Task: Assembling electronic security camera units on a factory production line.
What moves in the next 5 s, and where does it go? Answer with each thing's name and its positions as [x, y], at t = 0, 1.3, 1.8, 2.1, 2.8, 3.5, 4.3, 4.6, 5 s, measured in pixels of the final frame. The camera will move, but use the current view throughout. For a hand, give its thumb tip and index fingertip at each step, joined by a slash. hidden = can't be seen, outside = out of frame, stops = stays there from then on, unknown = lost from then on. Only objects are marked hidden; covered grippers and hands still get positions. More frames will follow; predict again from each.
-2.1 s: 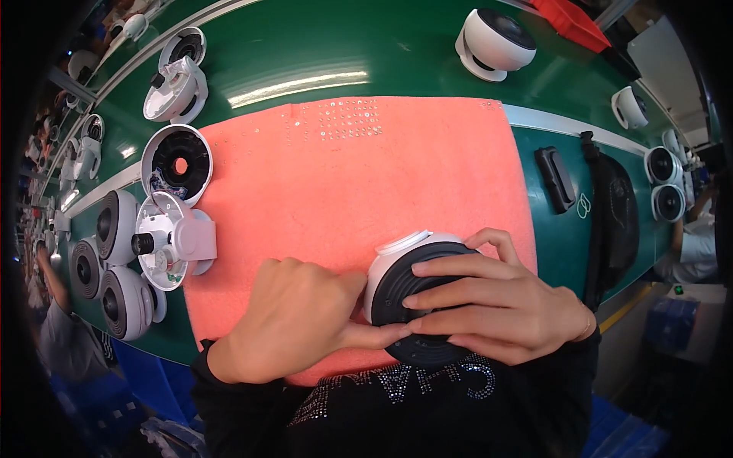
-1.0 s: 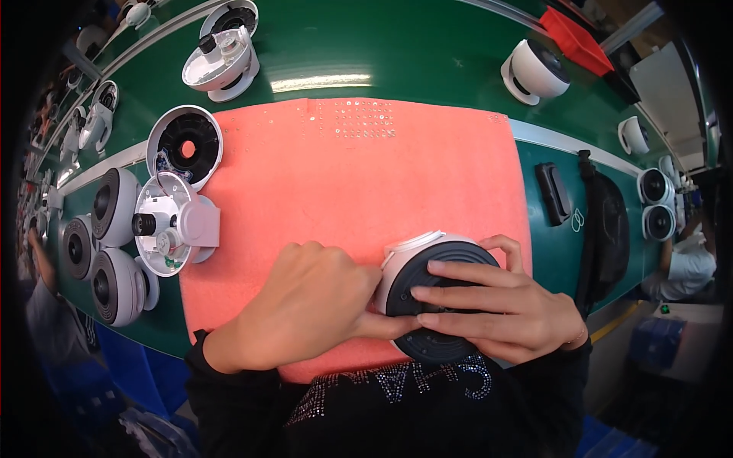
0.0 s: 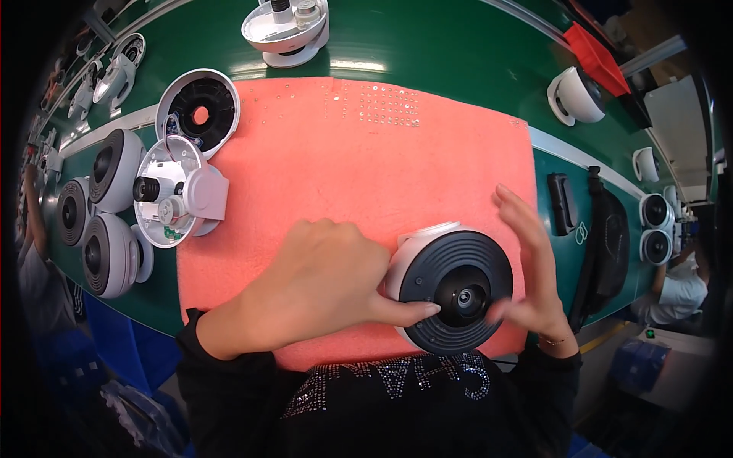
white dome camera unit with black face: [450, 289] outside [497, 45] [551, 71] stops
white dome camera unit with black face: [286, 29] hidden [355, 21] [361, 20] [377, 240] [408, 286] [405, 281] stops
left hand: [422, 307]/[350, 287] outside [356, 29]/[318, 34] [308, 4]/[292, 15] [430, 202]/[429, 203] [329, 310]/[331, 298] [382, 345]/[346, 301] [380, 330]/[327, 297] [379, 314]/[314, 306]
right hand: [477, 311]/[487, 220] [410, 48]/outside [505, 46]/[484, 63] [447, 57]/[457, 17] [494, 298]/[495, 233] [460, 284]/[445, 228] [449, 297]/[438, 238] [434, 281]/[443, 240] [424, 225]/[451, 222]

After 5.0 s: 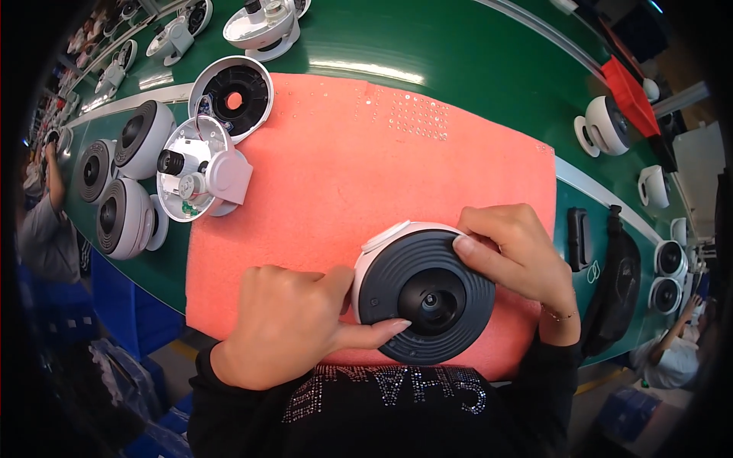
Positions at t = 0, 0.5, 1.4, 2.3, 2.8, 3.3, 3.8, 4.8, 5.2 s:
white dome camera unit with black face: [424, 293] [412, 293] [370, 249] [534, 47] [566, 79] stops
white dome camera unit with black face: [262, 25] [262, 25] [262, 25] [262, 25] outside [428, 62] [440, 272] [448, 287] [433, 304]
left hand: [390, 327]/[324, 309] [385, 323]/[322, 305] [348, 255]/[331, 123] [377, 16]/[365, 41] outside/[325, 14] [382, 21]/[393, 30] [476, 198]/[464, 201] [417, 363]/[377, 289] [377, 388]/[374, 362]
right hand: [452, 243]/[477, 245] [439, 340]/[415, 301] [379, 232]/[419, 58] [545, 66]/[519, 63] [504, 89]/[554, 47] [535, 237]/[560, 238] [490, 248]/[485, 215] [490, 333]/[511, 259] [467, 404]/[483, 375]

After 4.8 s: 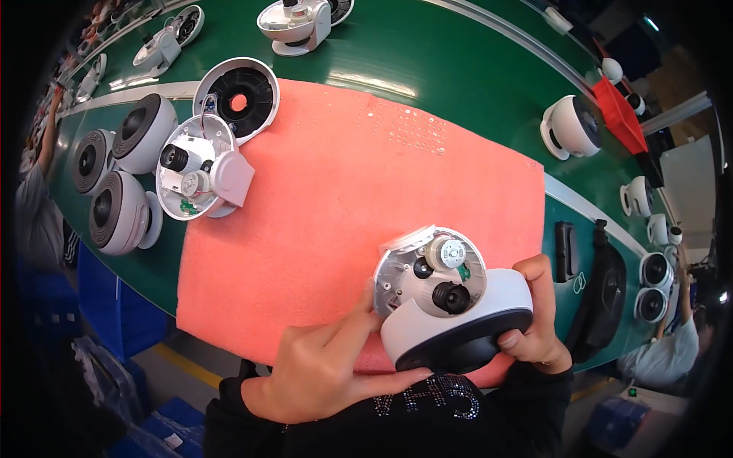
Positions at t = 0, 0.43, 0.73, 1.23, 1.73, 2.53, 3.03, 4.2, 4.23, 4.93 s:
white dome camera unit with black face: [444, 300] [426, 316] [423, 306] [406, 314] [407, 310] [402, 316] [409, 311] [419, 232] [419, 231] [416, 289]
left hand: [416, 372]/[380, 299] [374, 397]/[374, 371] [358, 364]/[351, 366] [344, 365]/[339, 370] [339, 370]/[339, 375] [358, 383]/[371, 378] [362, 379]/[375, 357] [394, 239]/[385, 256] [394, 249]/[384, 255] [390, 325]/[339, 312]
right hand: [488, 343]/[507, 275] [463, 412]/[479, 384] [441, 425]/[443, 424] [431, 425]/[429, 433] [423, 429]/[425, 430] [431, 416]/[437, 420] [428, 395]/[446, 383] [481, 228]/[456, 176] [478, 234]/[458, 174] [449, 253]/[458, 247]

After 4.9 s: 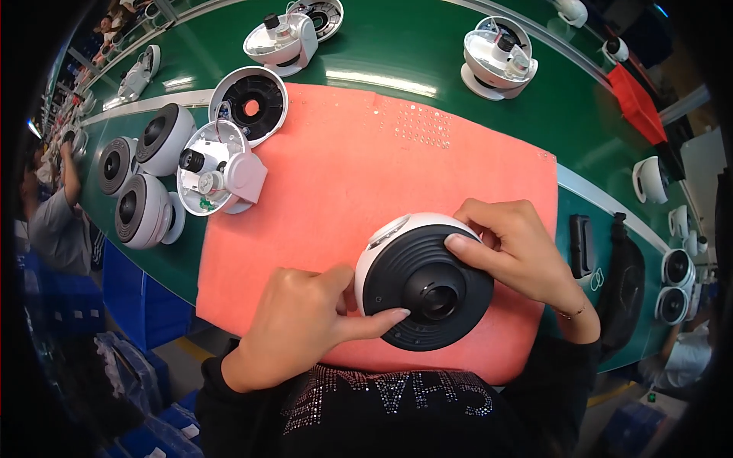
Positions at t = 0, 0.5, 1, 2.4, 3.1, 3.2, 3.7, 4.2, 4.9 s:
white dome camera unit with black face: [424, 282] [427, 283] [421, 282] [421, 277] [425, 194] [422, 77] [660, 50] [565, 73] [578, 105]
white dome camera unit with black face: [499, 60] [499, 60] [499, 60] [499, 60] [499, 60] [499, 60] [499, 60] [499, 60] [625, 185]
white dome camera unit with black face: [282, 40] [282, 40] [282, 40] [282, 40] [282, 40] [282, 40] [282, 40] [428, 57] [345, 107]
left hand: [393, 317]/[345, 303] [396, 309]/[343, 302] [393, 307]/[340, 296] [379, 297]/[334, 286] [377, 227]/[363, 112] [325, 120]/[350, 48] outside [418, 59]/[411, 56] [308, 71]/[338, 79]
right hand: [451, 246]/[463, 240] [443, 236]/[472, 234] [446, 325]/[416, 297] [437, 294]/[436, 218] [425, 239]/[449, 98] [424, 197]/[474, 40] [516, 51]/[536, 29] [556, 81]/[536, 92] [619, 206]/[610, 198]

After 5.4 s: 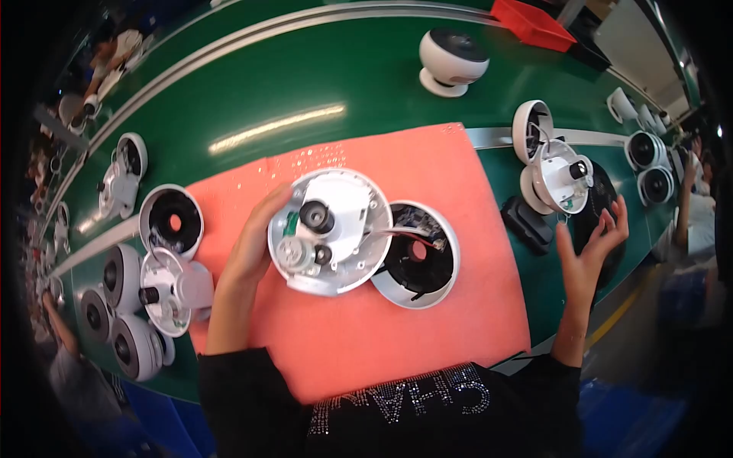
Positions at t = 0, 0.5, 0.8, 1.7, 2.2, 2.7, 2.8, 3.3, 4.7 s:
white dome camera unit with black face: [334, 232] [338, 211] [339, 242] [379, 339] [395, 338] [376, 341] [373, 342] [364, 340] [351, 346]
left hand: [282, 191]/[304, 191] [289, 160]/[313, 174] [316, 194]/[333, 205] [360, 393]/[311, 347] [350, 420]/[326, 365] [359, 407]/[317, 362] [352, 392]/[308, 358] [344, 371]/[297, 357] [344, 358]/[334, 322]
right hand: [552, 230]/[601, 196] [448, 294]/[417, 300] [467, 349]/[459, 354] [420, 355]/[433, 320] [445, 348]/[448, 324] [423, 355]/[439, 335] [419, 346]/[438, 326] [407, 337]/[420, 299] [382, 333]/[372, 279]

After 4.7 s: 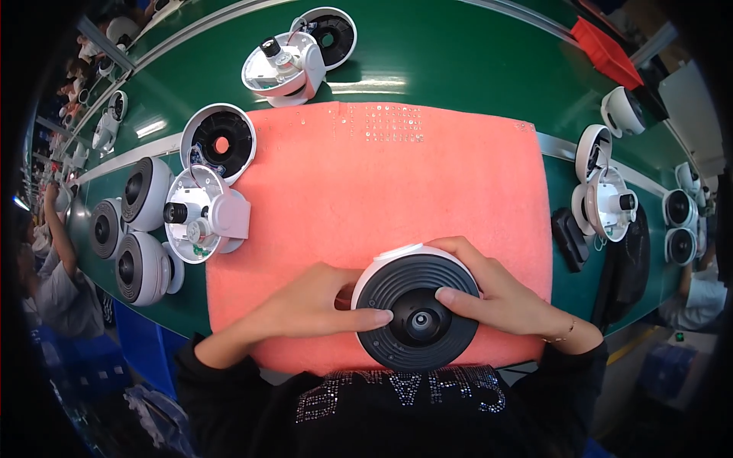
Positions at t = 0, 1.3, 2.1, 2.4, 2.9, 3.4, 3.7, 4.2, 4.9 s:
white dome camera unit with black face: [416, 307] [485, 39] [542, 64] stops
white dome camera unit with black face: [286, 66] [286, 66] [364, 29] [399, 55] [430, 309] [439, 302] [435, 303] [439, 313] [432, 311]
left hand: [389, 320]/[378, 281] [388, 41]/[389, 63] [313, 32]/[320, 44] [332, 35]/[335, 37] [468, 259]/[459, 262] [395, 351]/[376, 269] [402, 381]/[387, 316] [395, 396]/[407, 349] [404, 386]/[397, 347]
right hand: [437, 302]/[433, 246] [500, 54]/[487, 51] [468, 127]/[444, 84] [509, 153]/[482, 147] [494, 344]/[501, 266] [491, 327]/[494, 264] [488, 367]/[503, 295] [481, 404]/[507, 328] [463, 398]/[473, 342]

